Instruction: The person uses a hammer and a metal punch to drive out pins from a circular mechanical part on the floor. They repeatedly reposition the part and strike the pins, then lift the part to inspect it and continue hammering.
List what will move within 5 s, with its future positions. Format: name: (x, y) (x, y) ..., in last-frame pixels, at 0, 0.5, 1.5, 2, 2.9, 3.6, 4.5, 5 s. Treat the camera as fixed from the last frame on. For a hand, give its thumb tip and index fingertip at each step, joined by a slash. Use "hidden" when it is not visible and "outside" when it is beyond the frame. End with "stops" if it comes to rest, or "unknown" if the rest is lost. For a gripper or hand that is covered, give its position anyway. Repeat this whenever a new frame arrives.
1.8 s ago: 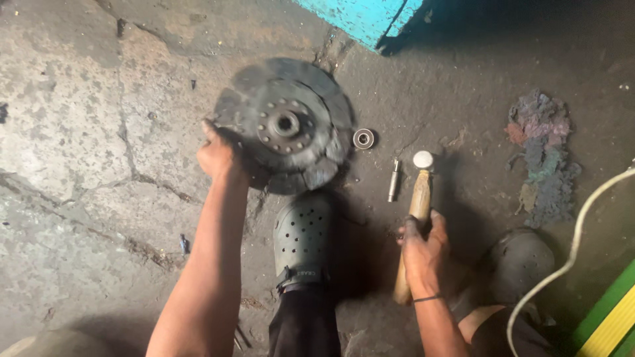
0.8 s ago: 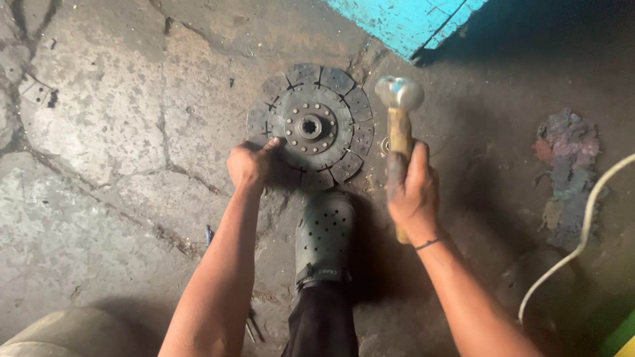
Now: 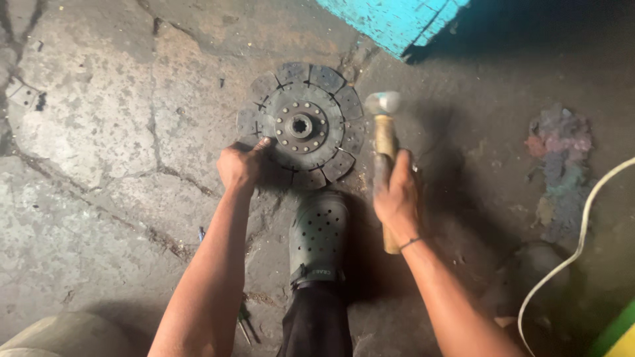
round metal clutch disc: (301, 126) (305, 124) (303, 127) (303, 124) (300, 129) (331, 136) (307, 184) (297, 174)
hammer with wooden handle: (385, 147) (375, 156) (372, 149) (373, 144) (414, 193) (455, 216) stops
left hand: (270, 141)/(250, 155) (275, 139)/(251, 152) (272, 140)/(250, 153) (274, 139)/(251, 150) (269, 143)/(252, 153) (299, 132)/(304, 164) (252, 159)/(256, 170) (242, 170)/(246, 177)
right hand: (381, 157)/(393, 158) (370, 163)/(387, 164) (370, 160)/(386, 157) (373, 156)/(391, 147) (405, 206)/(423, 205) (376, 191)/(402, 163) (353, 199)/(357, 181) (368, 204)/(363, 182)

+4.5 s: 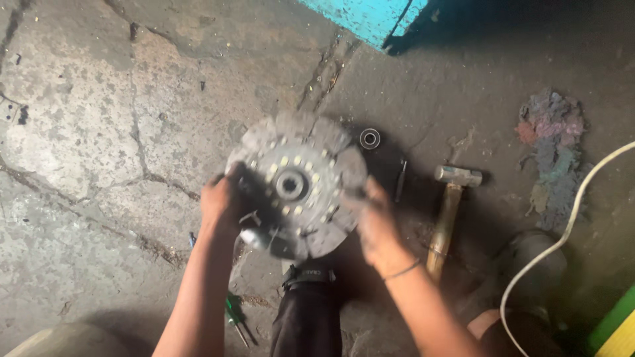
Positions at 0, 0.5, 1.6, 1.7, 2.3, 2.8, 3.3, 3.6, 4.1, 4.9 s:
round metal clutch disc: (295, 184) (284, 175) (312, 126) (314, 126) (326, 128) (322, 126) (314, 135) (308, 162) (317, 172) (322, 165)
left hand: (240, 162)/(245, 173) (231, 174)/(236, 181) (264, 158)/(280, 171) (272, 160)/(286, 168) (263, 113)/(264, 117) (285, 113)/(262, 116) (274, 126)/(256, 126) (271, 168)/(260, 182) (281, 184)/(272, 199) (361, 174)/(357, 133)
right hand: (340, 196)/(345, 179) (356, 201)/(351, 179) (359, 167)/(364, 164) (356, 166)/(364, 166) (373, 159)/(371, 164) (366, 161)/(365, 169) (360, 166)/(361, 174) (362, 176)/(367, 184) (370, 170)/(392, 174) (407, 189)/(435, 183)

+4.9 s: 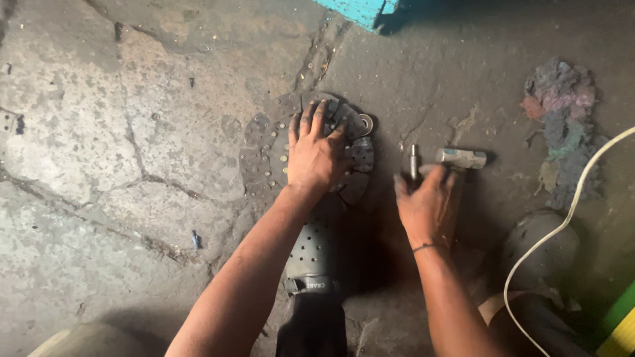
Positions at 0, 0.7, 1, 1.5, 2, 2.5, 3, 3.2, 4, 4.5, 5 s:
round metal clutch disc: (308, 157) (307, 160) (307, 159) (307, 158) (297, 171) stops
hammer with wooden handle: (454, 188) (454, 188) (454, 188) (454, 188) (454, 188) (454, 188) (454, 188) (454, 188) (438, 206) (388, 177) (396, 163)
metal punch: (414, 165) (385, 143) (384, 139) (383, 137) (364, 132) (346, 127) (344, 127) (345, 127) (358, 138) stops
left hand: (350, 164)/(344, 121) (351, 166)/(348, 126) (352, 165)/(349, 124) (350, 162)/(350, 122) (352, 148)/(355, 127) (354, 134)/(351, 129) (354, 133)/(348, 131) (355, 133)/(346, 131) (341, 145)/(358, 130) stops
right hand: (397, 178)/(426, 171) (387, 145)/(393, 139) (385, 140)/(392, 136) (385, 140)/(392, 135) (363, 140)/(371, 129) (403, 160)/(413, 152) (416, 207)/(436, 193) (417, 207)/(435, 194) (425, 208)/(454, 199) (386, 178)/(397, 158) (400, 166)/(410, 152)

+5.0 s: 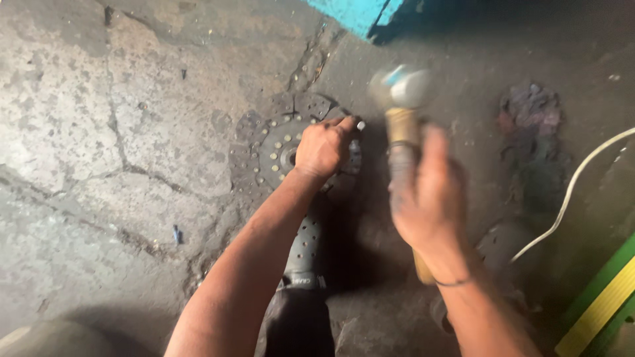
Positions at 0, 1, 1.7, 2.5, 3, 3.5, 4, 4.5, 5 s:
round metal clutch disc: (295, 156) (295, 156) (295, 156) (295, 156) (295, 156) (312, 144) (307, 150) (310, 160) (308, 157)
hammer with wooden handle: (404, 144) (392, 164) (391, 157) (381, 162) (421, 192) stops
metal punch: (357, 127) (358, 126) (359, 129) (354, 124) (360, 120) (381, 135) (375, 145) (362, 169) (358, 177)
left hand: (342, 137)/(355, 124) (349, 140)/(352, 129) (344, 139)/(354, 123) (346, 135)/(354, 121) (341, 122)/(340, 90) (306, 98)/(292, 90) (292, 173)/(272, 171) (328, 193)/(322, 186) (318, 202)/(323, 180)
right hand: (404, 150)/(413, 138) (381, 160)/(395, 162) (383, 153)/(397, 140) (375, 158)/(389, 155) (409, 192)/(430, 188) (393, 143)/(399, 138) (375, 146)/(375, 134) (362, 166)/(346, 166) (360, 172)/(347, 175)

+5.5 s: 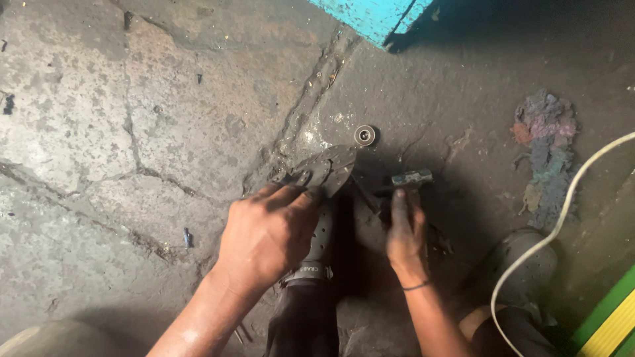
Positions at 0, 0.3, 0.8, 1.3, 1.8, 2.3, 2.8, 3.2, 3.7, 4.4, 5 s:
round metal clutch disc: (306, 180) (306, 181) (304, 181) (304, 192) (255, 189) (269, 183) (282, 176) (291, 180) (297, 172) (255, 161) (274, 145)
metal punch: (367, 197) (360, 186) (357, 176) (353, 188) (335, 154) (334, 156) (336, 162) (346, 174) (342, 147) (393, 172) (365, 169)
left hand: (309, 210)/(321, 187) (314, 214)/(318, 196) (312, 198)/(305, 198) (308, 187)/(297, 185) (283, 161)/(285, 155) (295, 176)/(291, 169) (309, 179)/(304, 173) (311, 181)/(312, 172) (306, 177)/(306, 166) (242, 172)/(245, 127) (236, 84)/(234, 85)
right hand: (397, 194)/(385, 188) (368, 188)/(363, 183) (364, 187)/(354, 186) (361, 174)/(325, 186) (332, 155)/(319, 162) (347, 178)/(346, 146) (326, 158)/(346, 156) (354, 154)/(339, 178) (343, 161)/(338, 167) (386, 173)/(380, 175) (346, 172)/(352, 172)

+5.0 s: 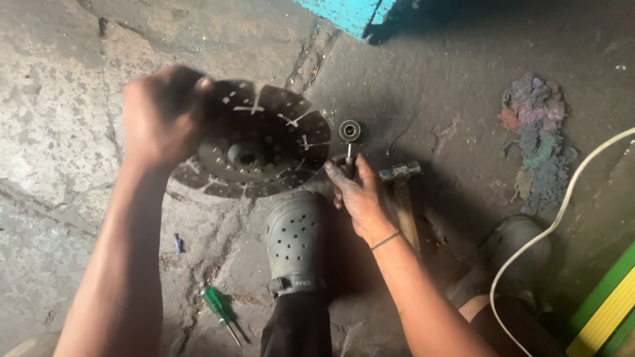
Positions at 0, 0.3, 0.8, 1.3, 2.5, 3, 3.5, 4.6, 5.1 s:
round metal clutch disc: (248, 141) (284, 144) (302, 151) (303, 152) (302, 158) (301, 161) (298, 163) (312, 168) (319, 170)
metal punch: (349, 163) (356, 183) (374, 192) (369, 180) (357, 143) (359, 138) (349, 135) (324, 127) (336, 131)
left hand: (204, 80)/(205, 80) (281, 75)/(273, 73) (303, 85)/(290, 87) (309, 86)/(291, 85) (310, 91)/(292, 90) (309, 91)/(296, 91) (351, 149)/(348, 134) (342, 136)/(336, 130) (351, 140)/(347, 132)
right hand: (328, 166)/(335, 166) (336, 187)/(341, 185) (355, 192)/(363, 193) (359, 190)/(363, 175) (355, 142)/(359, 137) (352, 137)/(357, 137) (350, 132)/(364, 122) (360, 188)/(367, 189) (368, 191)/(371, 197)

